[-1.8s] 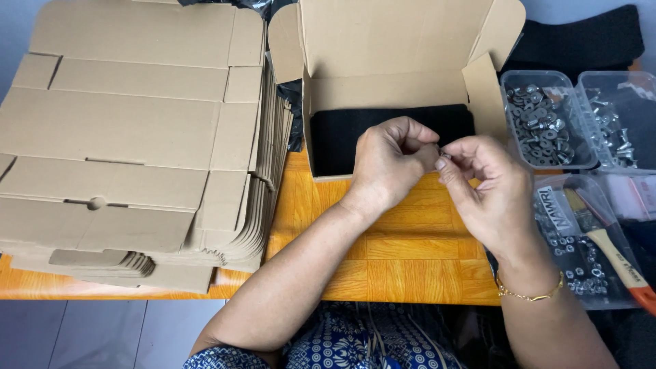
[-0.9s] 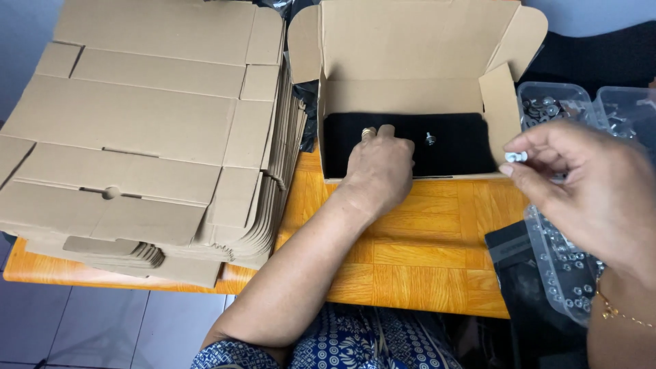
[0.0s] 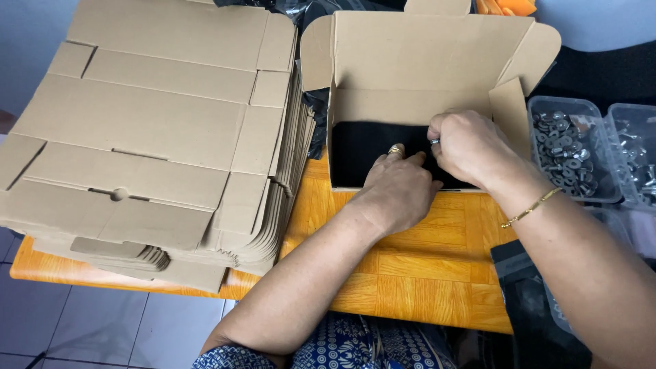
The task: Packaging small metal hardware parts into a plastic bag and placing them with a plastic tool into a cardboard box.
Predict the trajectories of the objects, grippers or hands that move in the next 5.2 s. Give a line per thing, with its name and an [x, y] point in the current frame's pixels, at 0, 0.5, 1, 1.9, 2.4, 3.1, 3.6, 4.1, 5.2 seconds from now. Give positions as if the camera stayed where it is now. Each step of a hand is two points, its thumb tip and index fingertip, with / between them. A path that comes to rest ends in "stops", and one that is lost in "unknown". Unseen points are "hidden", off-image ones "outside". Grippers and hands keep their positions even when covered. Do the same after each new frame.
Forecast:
small metal bolt with washer and nut: [436, 141] [425, 149] [428, 157] [428, 157] [428, 157] [428, 157] hidden hidden hidden
small clear zip bag: hidden hidden hidden hidden hidden hidden outside [481, 212] [430, 141]
left hand: [437, 184]/[423, 178] [433, 186]/[419, 183] [440, 177]/[421, 177] [446, 139]/[444, 144] [448, 142]/[445, 149] [448, 149]/[449, 154] [453, 151]/[454, 156] [492, 195]/[483, 185] [432, 120]/[430, 114]
right hand: [437, 146]/[431, 141] [424, 147]/[412, 143] [480, 148]/[465, 139] outside outside outside outside [512, 186]/[502, 192] [443, 125]/[442, 137]

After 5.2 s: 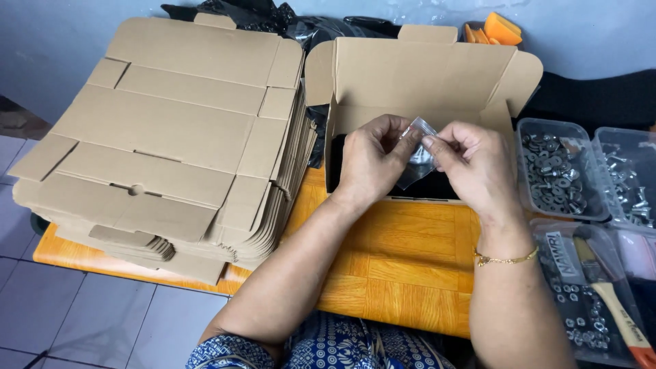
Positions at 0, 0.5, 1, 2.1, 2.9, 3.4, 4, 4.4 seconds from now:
small clear zip bag: [417, 154] [403, 125] [387, 117] [421, 137] [422, 142] [422, 153] [416, 148] [407, 139]
left hand: [418, 135]/[417, 130] [416, 131]/[408, 137] [408, 133]/[405, 135] [421, 150]/[417, 152] [418, 154]/[412, 146] [420, 170]/[408, 153] [416, 163]/[402, 151] [407, 153]/[391, 141]
right hand: [429, 140]/[428, 151] [412, 135]/[408, 145] [405, 147]/[404, 140] [447, 130]/[441, 136] [430, 140]/[420, 132] [423, 150]/[420, 152] [417, 158]/[409, 166] [419, 164]/[417, 153]

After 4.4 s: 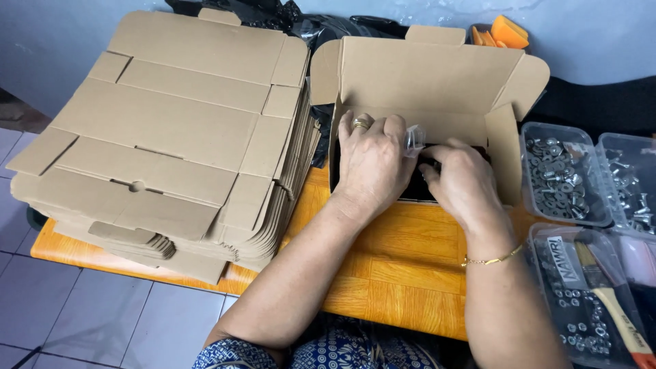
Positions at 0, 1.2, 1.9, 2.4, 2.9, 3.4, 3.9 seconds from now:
small metal bolt with washer and nut: hidden [432, 196] hidden hidden hidden [429, 151] hidden
small clear zip bag: [414, 140] [423, 155] [404, 132] [411, 139] [418, 146] [425, 160] [420, 150]
left hand: [413, 155]/[397, 143] [424, 170]/[410, 154] [435, 139]/[409, 130] [436, 150]/[410, 134] [436, 156]/[414, 139] [434, 177]/[416, 157] [426, 170]/[418, 148]
right hand: [424, 166]/[423, 154] [432, 141]/[439, 135] [424, 177]/[433, 164] [422, 187]/[435, 180] [424, 187]/[426, 181] [430, 143]/[436, 135] [410, 160]/[418, 157]

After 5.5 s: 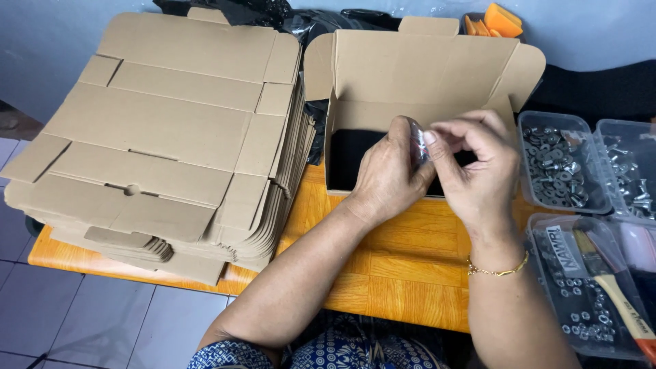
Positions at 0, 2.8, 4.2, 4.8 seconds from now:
small clear zip bag: [418, 145] [437, 157] [454, 176] [454, 177]
white NAWRI sticker: hidden [648, 242] [496, 176] [500, 173]
left hand: [433, 161]/[416, 140] [444, 172]/[418, 144] [452, 183]/[437, 160] [455, 180]/[437, 160]
right hand: [430, 128]/[435, 129] [655, 249]/outside [499, 163]/[506, 159] [497, 163]/[510, 156]

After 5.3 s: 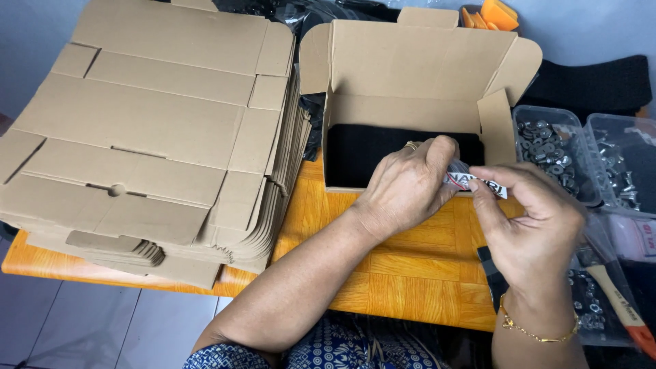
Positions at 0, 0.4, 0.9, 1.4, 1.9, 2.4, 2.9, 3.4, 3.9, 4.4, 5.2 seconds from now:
small clear zip bag: [457, 174] [457, 176] [458, 177] [453, 171] [461, 170] [466, 180] [466, 187] [462, 191] [464, 180] [475, 190] [466, 189]
white NAWRI sticker: [477, 184] [467, 180] [459, 179] [450, 174] [456, 172] [469, 175] [464, 189] [453, 201] [459, 186] [462, 204] [454, 201]
left hand: [458, 179]/[445, 157] [458, 180]/[446, 160] [457, 180]/[446, 161] [464, 190]/[445, 155] [464, 184]/[460, 182] [469, 158]/[481, 176] [469, 162]/[489, 179] [476, 175]/[486, 192] [467, 199]/[477, 194] [473, 189]/[488, 185] [472, 184]/[467, 186]
right hand: [477, 176]/[476, 170] [476, 178]/[469, 157] [479, 181]/[466, 171] [460, 180]/[463, 178] [484, 185]/[485, 172] [483, 174]/[495, 151] [487, 175]/[493, 162] [479, 183]/[485, 175] [474, 187]/[475, 175] [481, 187]/[496, 163] [479, 188]/[483, 186]

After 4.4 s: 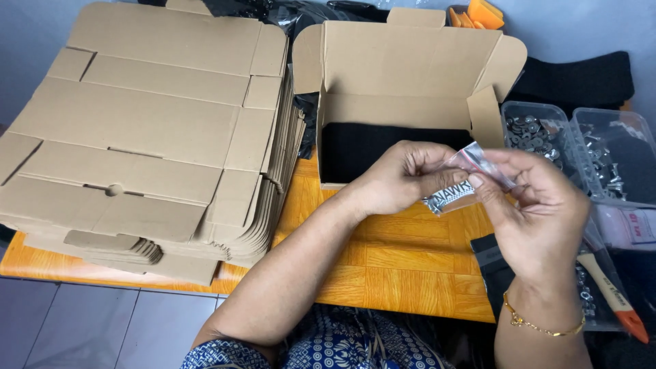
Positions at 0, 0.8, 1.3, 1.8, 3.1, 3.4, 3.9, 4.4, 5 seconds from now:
small clear zip bag: [463, 180] [455, 180] [448, 191] [443, 196] [444, 191] [448, 189] [449, 194] [445, 190] [464, 172]
white NAWRI sticker: [452, 194] [444, 191] [443, 197] [441, 201] [439, 198] [441, 201] [442, 201] [436, 199] [455, 189]
left hand: [462, 179]/[476, 175] [461, 174]/[456, 176] [462, 179]/[455, 180] [455, 181]/[453, 182] [459, 182]/[452, 184] [463, 183]/[468, 181] [465, 182]/[451, 186] [458, 174]/[447, 179] [470, 178]/[475, 170]
right hand: [469, 177]/[482, 153] [468, 178]/[471, 176] [464, 182]/[467, 183] [460, 186]/[466, 184] [462, 193]/[462, 193] [466, 190]/[469, 194] [470, 189]/[469, 196] [457, 186]/[454, 193] [482, 172]/[471, 177]

